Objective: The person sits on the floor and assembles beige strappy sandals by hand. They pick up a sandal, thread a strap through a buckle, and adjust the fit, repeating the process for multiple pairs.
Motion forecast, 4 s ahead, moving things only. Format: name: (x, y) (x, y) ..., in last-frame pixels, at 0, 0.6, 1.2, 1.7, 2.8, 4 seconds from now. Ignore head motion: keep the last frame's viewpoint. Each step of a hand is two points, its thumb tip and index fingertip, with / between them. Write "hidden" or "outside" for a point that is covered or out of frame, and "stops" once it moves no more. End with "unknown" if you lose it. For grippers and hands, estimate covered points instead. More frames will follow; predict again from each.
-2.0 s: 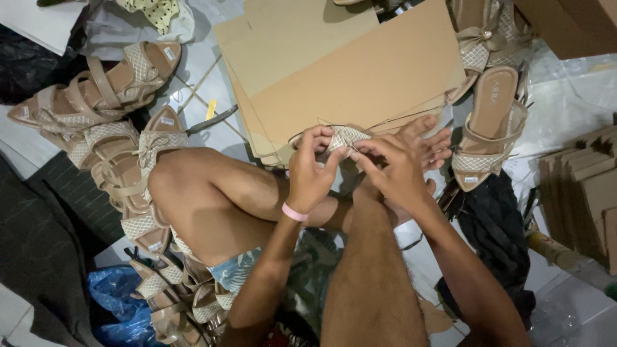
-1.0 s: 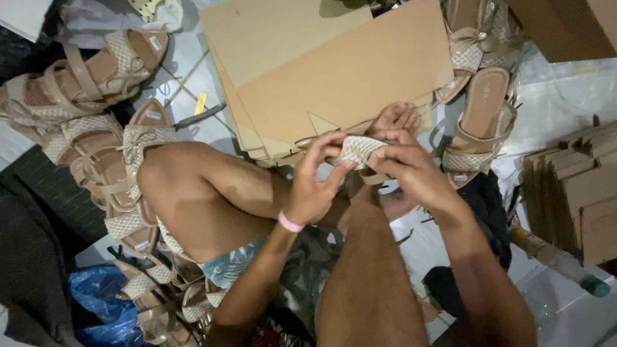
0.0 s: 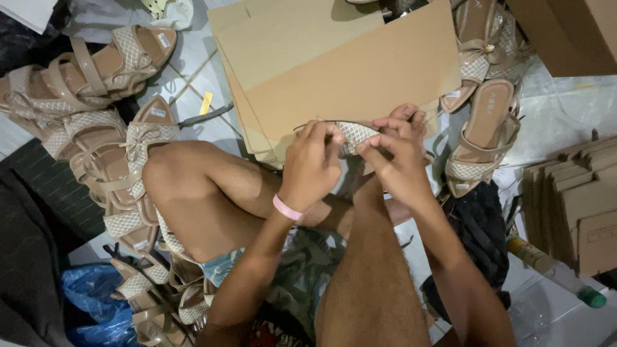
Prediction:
beige sandal with woven strap and thin tie: (357, 141) (364, 136) (360, 136) (362, 133) (369, 134) (363, 138)
left hand: (336, 141)/(337, 136) (351, 144)/(352, 131) (344, 129)/(343, 127) (343, 122)/(339, 113) (371, 143)/(375, 126) (339, 137)/(327, 114)
right hand: (363, 150)/(364, 148) (369, 143)/(372, 139) (365, 145)/(373, 144) (370, 141)/(376, 137) (399, 151)/(393, 161) (412, 115)/(418, 91)

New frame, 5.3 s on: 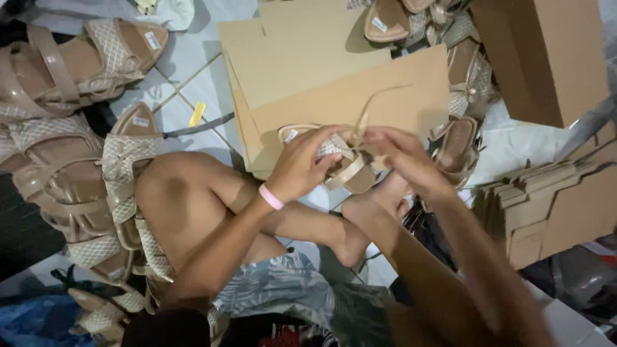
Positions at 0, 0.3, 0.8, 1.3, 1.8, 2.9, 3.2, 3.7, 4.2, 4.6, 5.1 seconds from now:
beige sandal with woven strap and thin tie: (334, 158) (319, 164) (310, 174) (312, 183) (315, 181) (314, 178) (314, 176) (314, 176) (313, 177) (314, 177) (313, 183)
left hand: (340, 156)/(344, 126) (323, 167)/(334, 130) (318, 179)/(319, 156) (320, 187)/(319, 166) (315, 180)/(316, 158) (322, 176)/(326, 166) (321, 174)/(325, 165) (319, 171)/(321, 165) (317, 174)/(322, 164) (312, 169)/(317, 162) (298, 164)/(307, 153)
right hand: (378, 143)/(368, 139) (352, 157)/(340, 139) (410, 171)/(404, 158) (438, 175)/(436, 163) (336, 183)/(336, 171) (335, 171)/(336, 170) (333, 170)/(330, 170) (334, 168)/(333, 166) (330, 173)/(328, 170) (328, 171)/(333, 161) (323, 182)/(334, 159)

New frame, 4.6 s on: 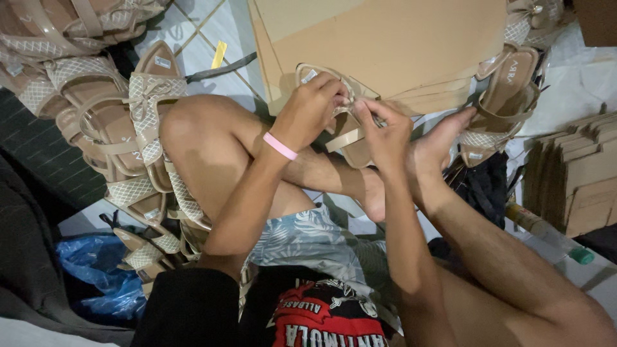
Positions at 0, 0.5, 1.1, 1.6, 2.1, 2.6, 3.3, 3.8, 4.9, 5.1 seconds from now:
beige sandal with woven strap and thin tie: (340, 113) (339, 118) (330, 129) (330, 130) (326, 130) (323, 128) (323, 127) (324, 128) (330, 130) (332, 130)
left hand: (337, 102)/(344, 93) (323, 96)/(332, 82) (284, 106)/(285, 100) (286, 124)/(289, 108) (304, 132)/(317, 118) (310, 144)/(306, 140) (314, 152)/(319, 144) (323, 141)/(316, 135) (306, 168)/(325, 144) (291, 166)/(321, 148)
right hand: (356, 107)/(361, 96) (350, 118)/(363, 90) (370, 112)/(367, 104) (363, 109)/(362, 103) (338, 135)/(342, 112) (341, 131)/(335, 115) (338, 130)/(334, 119) (336, 130)/(336, 120) (345, 125)/(347, 121) (349, 123)/(352, 118)

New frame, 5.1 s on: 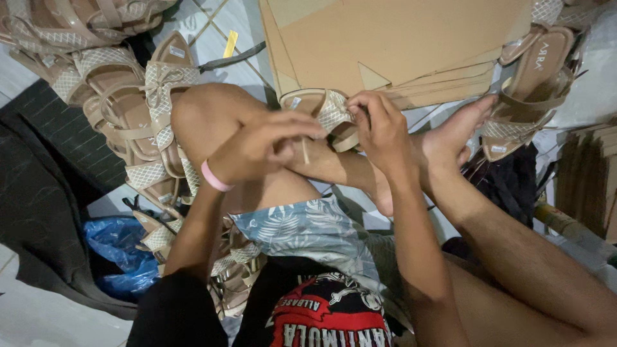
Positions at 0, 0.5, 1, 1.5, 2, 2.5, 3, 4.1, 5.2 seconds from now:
left hand: (290, 149)/(320, 131) (322, 130)/(328, 105) (312, 150)/(313, 144) (315, 130)/(319, 122) (326, 125)/(324, 127) (332, 118)/(327, 121) (320, 130)/(324, 117) (326, 125)/(328, 111) (327, 118)/(330, 108)
right hand: (352, 108)/(355, 102) (353, 108)/(355, 101) (352, 105)/(356, 94) (351, 108)/(354, 97) (349, 121)/(347, 105) (345, 121)/(343, 104) (346, 115)/(344, 105) stops

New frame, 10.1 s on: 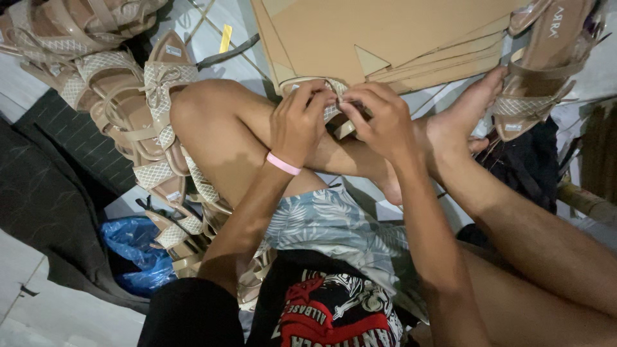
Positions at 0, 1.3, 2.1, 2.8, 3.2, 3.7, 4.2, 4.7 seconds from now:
right hand: (344, 105)/(347, 96) (357, 100)/(353, 100) (357, 103)/(361, 87) (351, 103)/(353, 92) (352, 102)/(352, 94) (352, 104)/(351, 92) (352, 100)/(352, 90) (366, 98)/(359, 93)

